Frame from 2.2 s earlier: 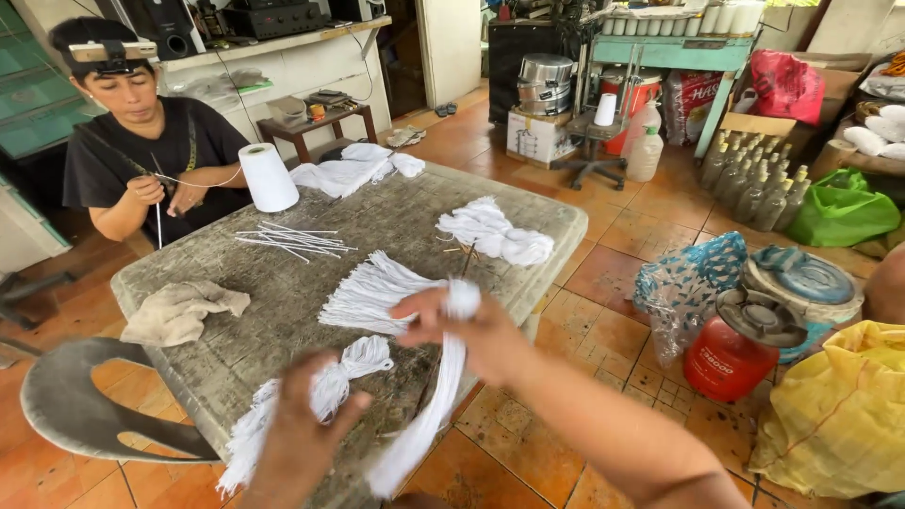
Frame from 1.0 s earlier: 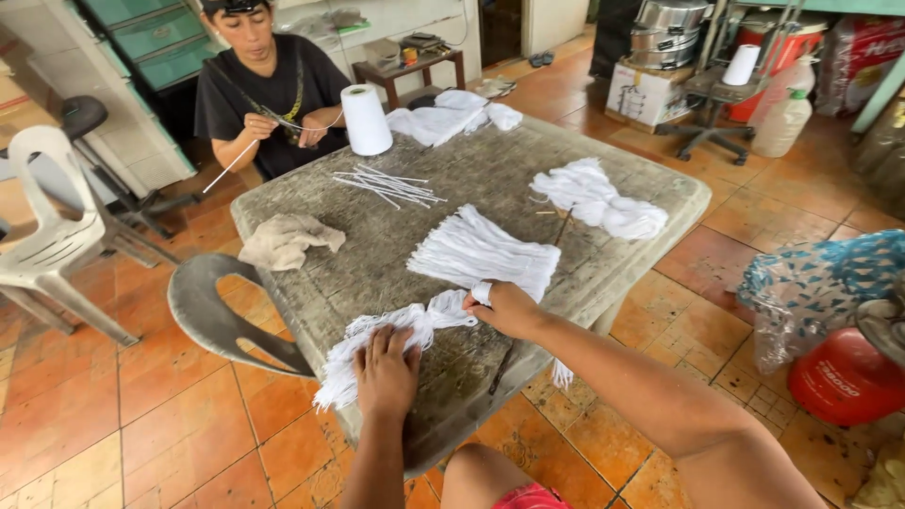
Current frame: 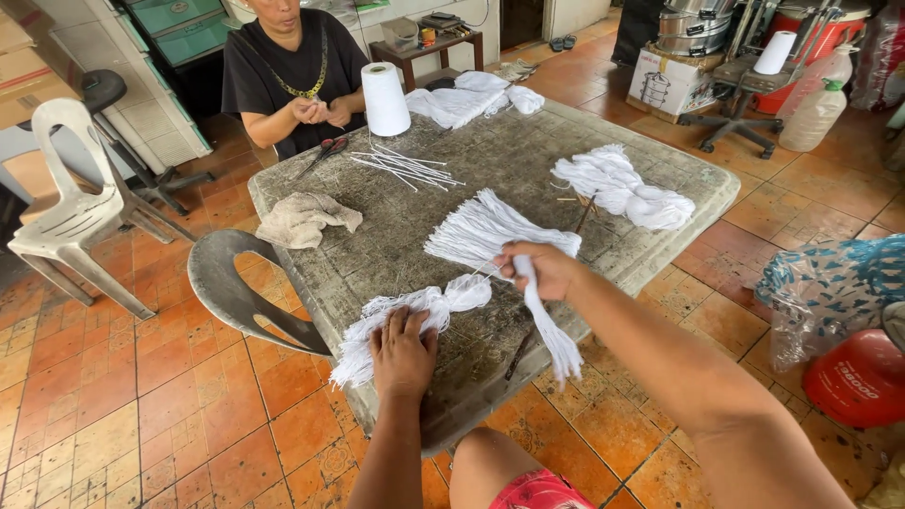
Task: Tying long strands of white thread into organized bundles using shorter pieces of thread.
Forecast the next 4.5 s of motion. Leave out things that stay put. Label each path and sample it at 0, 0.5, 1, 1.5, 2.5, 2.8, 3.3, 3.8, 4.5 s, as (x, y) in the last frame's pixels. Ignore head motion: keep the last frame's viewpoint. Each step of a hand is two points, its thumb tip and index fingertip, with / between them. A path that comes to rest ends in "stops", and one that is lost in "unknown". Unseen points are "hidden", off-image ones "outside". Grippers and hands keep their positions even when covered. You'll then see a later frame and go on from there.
folded white thread bundle: (539, 308) (755, 251) (576, 380) (557, 296) (583, 332) (581, 332) (579, 327) (583, 295) (541, 431)
single white thread strand: (491, 269) (689, 269) (526, 350) (490, 335) (488, 344) (477, 346) (477, 342) (467, 341) (425, 418)
left hand: (434, 331)/(425, 315) (436, 332)/(430, 313) (566, 355)/(555, 306) (437, 350)/(446, 368) (420, 375)/(414, 377) (397, 390)/(398, 394) (402, 399)/(388, 380) (404, 408)/(378, 376) (484, 442)/(491, 414)
right hand: (501, 251)/(503, 252) (728, 197)/(726, 199) (536, 334)/(528, 337) (535, 303)/(532, 305) (551, 280)/(545, 270) (543, 288)/(535, 278) (546, 282)/(538, 273) (548, 275)/(552, 237) (488, 437)/(482, 403)

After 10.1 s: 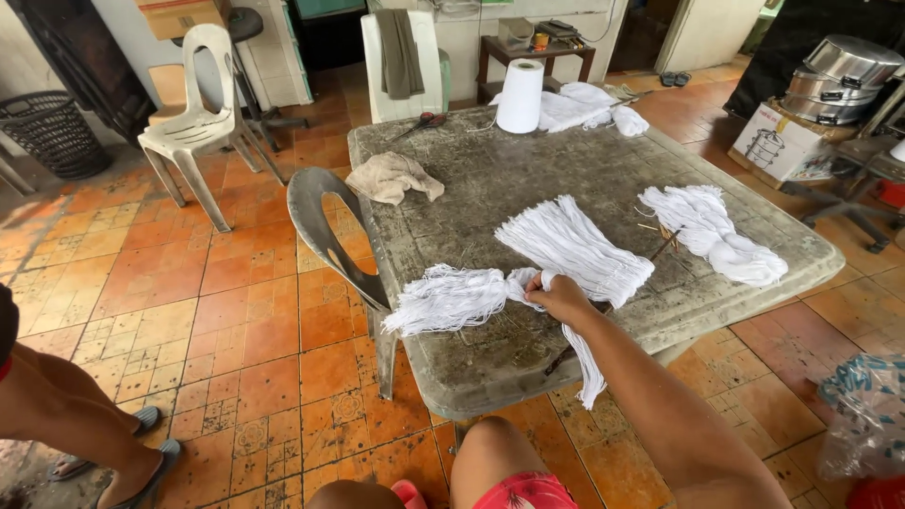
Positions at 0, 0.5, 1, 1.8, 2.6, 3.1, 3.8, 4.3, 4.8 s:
folded white thread bundle: (574, 339) (580, 342) (580, 338) (594, 334) (665, 286) (593, 365) (634, 354) stops
single white thread strand: hidden hidden hidden (537, 282) (791, 310) (545, 330) (522, 333) (526, 331) (518, 336)
right hand: (526, 300)/(527, 297) (530, 297)/(529, 296) (534, 293)/(536, 291) (566, 287)/(567, 280) (645, 300)/(628, 294) (578, 325)/(567, 323) (604, 301)/(603, 306) (601, 310)/(602, 314) (592, 313)/(594, 314)

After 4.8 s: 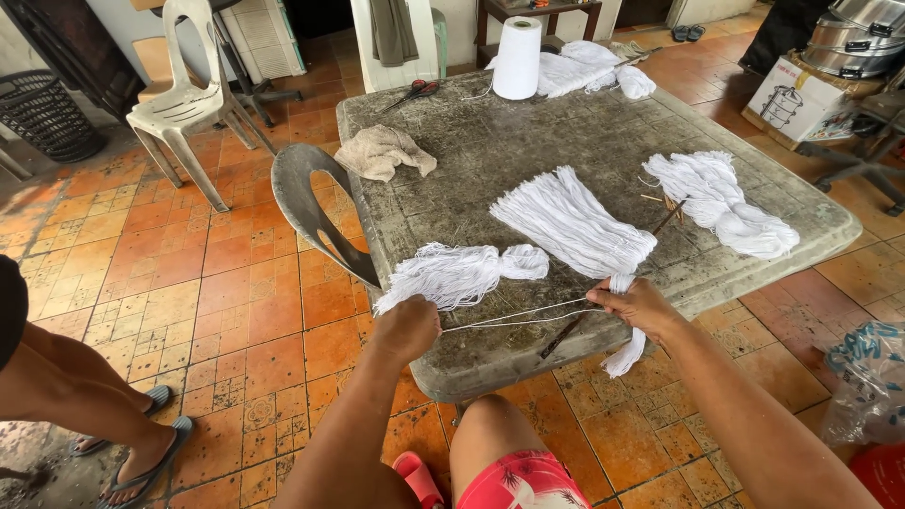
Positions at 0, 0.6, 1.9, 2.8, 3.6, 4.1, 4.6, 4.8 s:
folded white thread bundle: (633, 334) (658, 292) (461, 426) (485, 403) (486, 401) (540, 369) (614, 294) (605, 321)
single white thread strand: (515, 317) (515, 304) (423, 378) (441, 398) (466, 383) hidden hidden hidden
left hand: (434, 333)/(431, 331) (436, 335)/(421, 325) (439, 420)/(441, 414) (441, 408)/(440, 406) (455, 390)/(452, 390) (275, 404)/(280, 392) outside outside
right hand: (592, 293)/(595, 293) (624, 270)/(629, 244) (452, 393)/(439, 396) (461, 386)/(457, 381) (501, 369)/(490, 376) (567, 309)/(562, 302) (596, 258)/(591, 253) (592, 262)/(588, 256)

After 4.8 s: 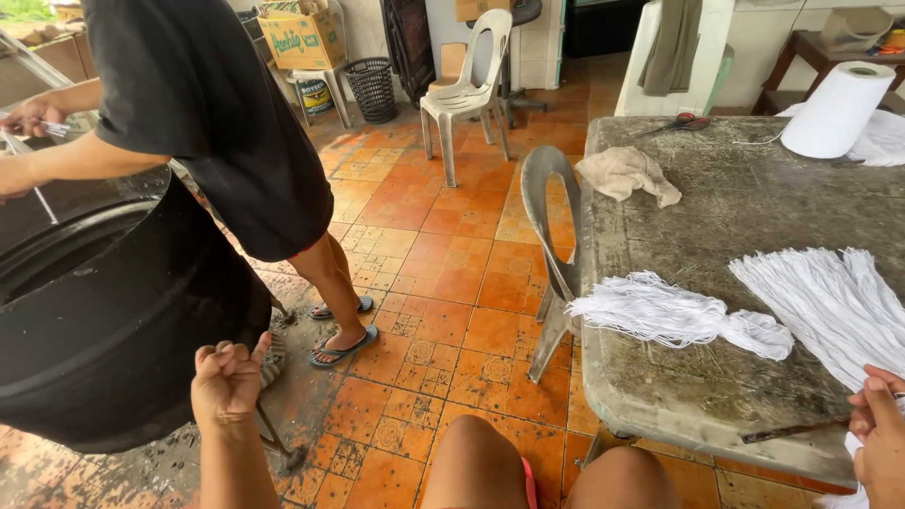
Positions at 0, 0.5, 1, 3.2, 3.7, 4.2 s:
folded white thread bundle: (860, 452) (856, 454) (864, 445) (882, 434) (875, 428) (878, 407)
left hand: (231, 349)/(209, 370) (253, 330)/(238, 346) (264, 341)/(231, 326) unknown
right hand: (870, 373)/(865, 364) (861, 376)/(860, 361) (861, 376)/(858, 361) (872, 387)/(866, 376) (853, 384)/(854, 369) (840, 360)/(831, 349)

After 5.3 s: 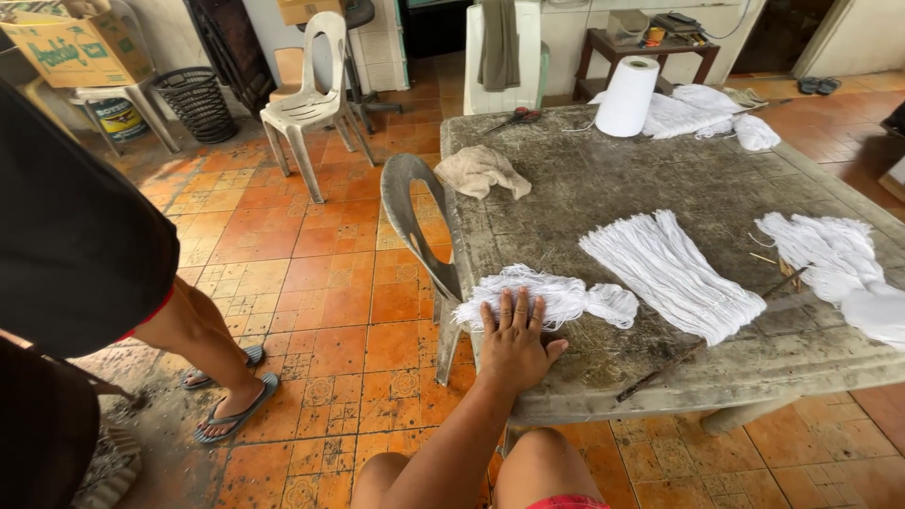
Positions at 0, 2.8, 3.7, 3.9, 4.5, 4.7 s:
folded white thread bundle: hidden (714, 376) (716, 394) (716, 391) (717, 376) (616, 389)
single white thread strand: hidden (608, 352) (619, 354) (617, 354) (581, 349) (526, 419)
left hand: (567, 339)/(541, 296) (477, 321)/(480, 320) (523, 343)/(525, 353) (523, 346)/(526, 362) (460, 359)/(454, 352) (468, 385)/(469, 380)
right hand: (872, 270)/(857, 260) (703, 315)/(699, 332) (700, 323)/(692, 327) (697, 322)/(690, 327) (699, 336)/(699, 329) (574, 398)/(574, 392)

